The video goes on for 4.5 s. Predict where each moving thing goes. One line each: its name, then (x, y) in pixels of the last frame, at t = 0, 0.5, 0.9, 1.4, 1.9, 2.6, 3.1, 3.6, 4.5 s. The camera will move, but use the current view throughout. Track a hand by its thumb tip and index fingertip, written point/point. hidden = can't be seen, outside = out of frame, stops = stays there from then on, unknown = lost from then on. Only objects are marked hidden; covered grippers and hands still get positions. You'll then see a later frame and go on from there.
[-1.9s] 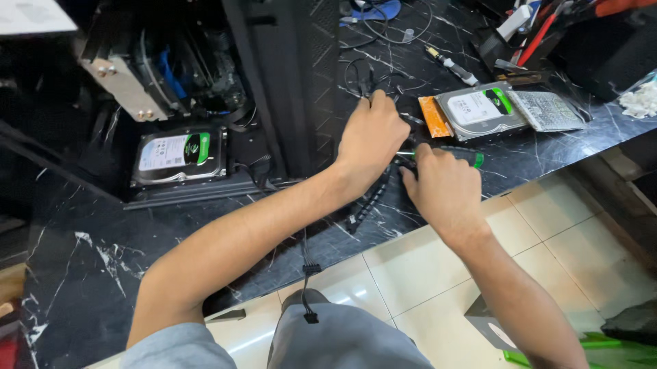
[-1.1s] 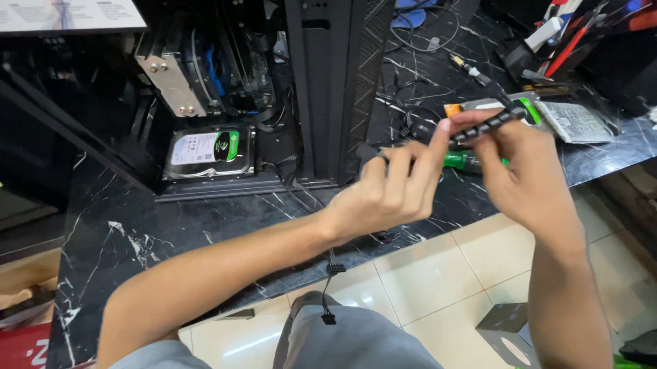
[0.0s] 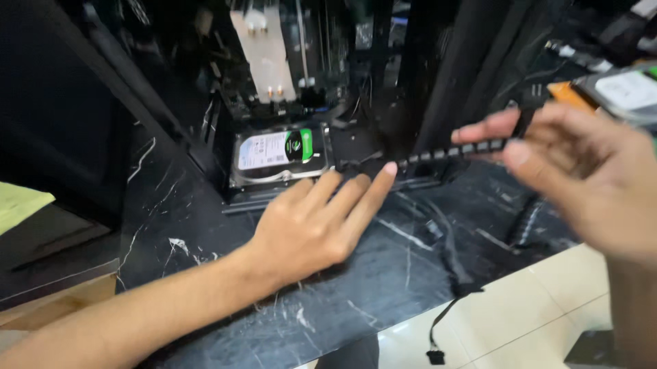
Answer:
black SATA data cable with spiral wrap: (431, 156) (363, 112) (329, 97) (333, 128) (342, 127) (349, 104) (335, 117) (334, 115) hidden
left hand: (357, 185)/(388, 167) (336, 135)/(340, 121) (334, 142)/(344, 127) (328, 144)/(337, 123) (325, 148)/(336, 114) (329, 147)/(337, 118) (340, 171)/(324, 118) (343, 186)/(322, 119) (352, 182)/(341, 124)
right hand: (506, 150)/(492, 130) (398, 80)/(379, 77) (332, 70)/(322, 76) (360, 150)/(343, 149) (393, 166)/(379, 165) (391, 92)/(386, 87) (364, 136)/(361, 135) (388, 157)/(361, 139) (357, 146)/(347, 139)

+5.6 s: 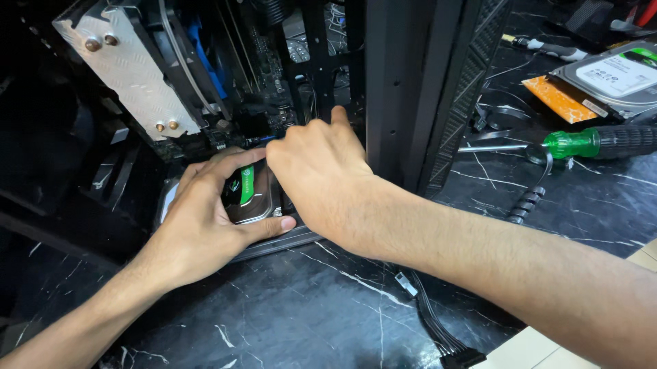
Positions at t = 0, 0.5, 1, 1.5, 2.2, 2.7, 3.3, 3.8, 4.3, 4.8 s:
black SATA data cable with spiral wrap: hidden hidden hidden hidden hidden (270, 146) (264, 149) (280, 158) (289, 156) (245, 161)
left hand: (290, 228)/(268, 150) (292, 227)/(265, 150) (297, 224)/(270, 144) (292, 227)/(266, 145) (292, 225)/(262, 147) (291, 227)/(258, 144) (285, 228)/(255, 147) (242, 210)/(267, 190) (259, 227)/(297, 204) (257, 223)/(282, 195)
right hand: (311, 205)/(291, 171) (309, 197)/(290, 173) (314, 196)/(290, 172) (313, 199)/(296, 172) (310, 180)/(290, 173) (323, 184)/(304, 178) (301, 188)/(295, 176) (326, 144)/(324, 139) (337, 135)/(343, 134) (258, 128)/(260, 115)

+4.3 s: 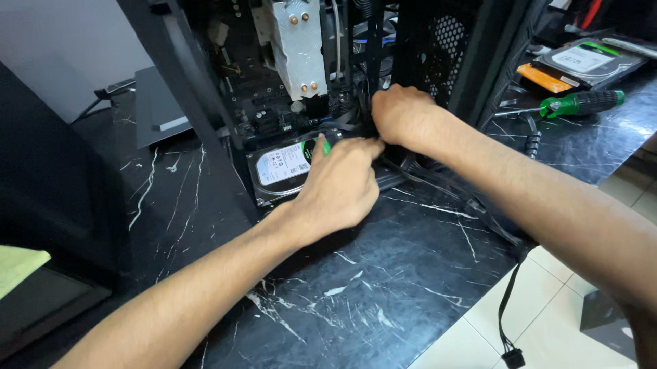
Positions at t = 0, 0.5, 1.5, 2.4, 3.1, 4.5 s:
black SATA data cable with spiral wrap: (361, 129) (348, 125) (360, 116) (362, 114) (355, 118) (353, 125)
left hand: (366, 174)/(386, 158) (362, 173)/(374, 153) (349, 142)/(347, 124) (358, 136)/(356, 121) (370, 143)/(357, 127) (366, 146)/(347, 136)
right hand: (387, 116)/(390, 115) (362, 98)/(363, 88) (372, 62)/(354, 77) (366, 97)/(367, 85) (365, 109)/(365, 111) (338, 101)/(360, 123)

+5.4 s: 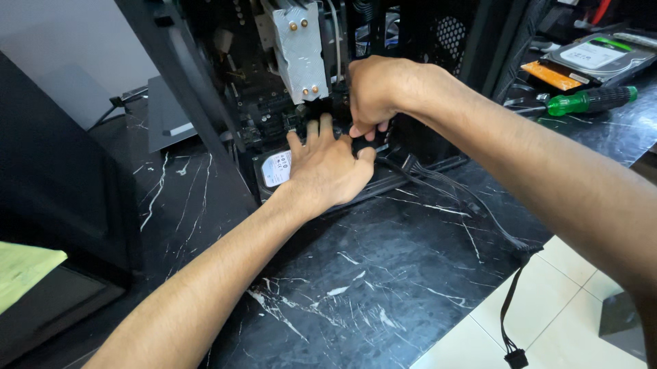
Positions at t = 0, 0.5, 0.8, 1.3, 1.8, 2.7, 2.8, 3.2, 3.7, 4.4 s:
black SATA data cable with spiral wrap: (359, 140) (362, 126) (363, 130) (361, 131) (357, 132) (346, 129) stops
left hand: (365, 149)/(350, 145) (369, 148)/(355, 128) (369, 148)/(356, 129) (371, 149)/(356, 130) (369, 150)/(356, 125) (406, 184)/(333, 134) (416, 199)/(331, 135) (388, 182)/(334, 137) (389, 187)/(337, 138) (389, 188)/(337, 137)
right hand: (360, 136)/(366, 139) (364, 114)/(372, 96) (373, 117)/(370, 123) (362, 119)/(371, 116) (357, 119)/(369, 118) (355, 122)/(360, 120) (356, 120)/(360, 120) (353, 119)/(364, 118) (352, 121)/(360, 124) (352, 121)/(356, 123)

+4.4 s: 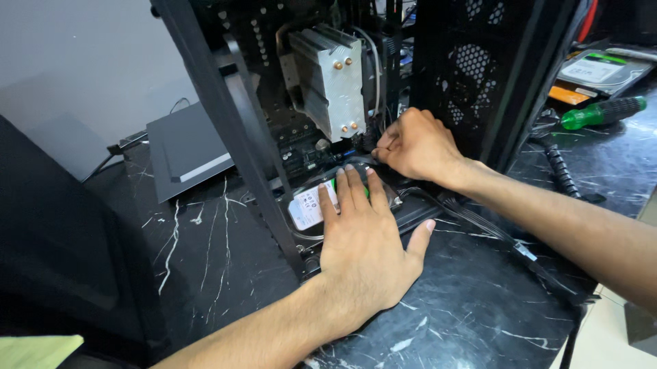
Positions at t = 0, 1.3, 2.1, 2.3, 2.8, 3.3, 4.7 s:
left hand: (430, 222)/(367, 172) (432, 222)/(368, 171) (432, 222)/(370, 172) (433, 221)/(370, 172) (431, 225)/(370, 174) (433, 226)/(371, 173) (441, 229)/(373, 185)
right hand: (376, 154)/(380, 155) (384, 150)/(376, 155) (389, 152)/(383, 153) (382, 151)/(384, 150) (378, 149)/(382, 153) (378, 150)/(380, 161) (382, 151)/(384, 141)

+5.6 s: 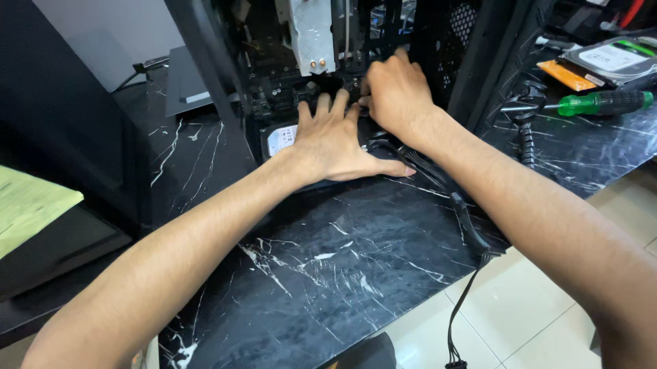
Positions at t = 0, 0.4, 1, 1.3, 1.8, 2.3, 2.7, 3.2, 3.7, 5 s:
left hand: (411, 175)/(362, 101) (411, 169)/(364, 104) (411, 170)/(355, 102) (409, 169)/(358, 112) (410, 167)/(357, 106) (401, 168)/(373, 124) (396, 171)/(375, 126) (401, 168)/(364, 115) (407, 166)/(358, 113) (404, 168)/(353, 99)
right hand: (363, 100)/(370, 95) (361, 102)/(377, 85) (361, 94)/(371, 90) (358, 99)/(373, 87) (369, 100)/(374, 87) (368, 98)/(374, 75) (381, 114)/(377, 68) (381, 126)/(370, 119) (389, 121)/(383, 133) (414, 80)/(396, 72)

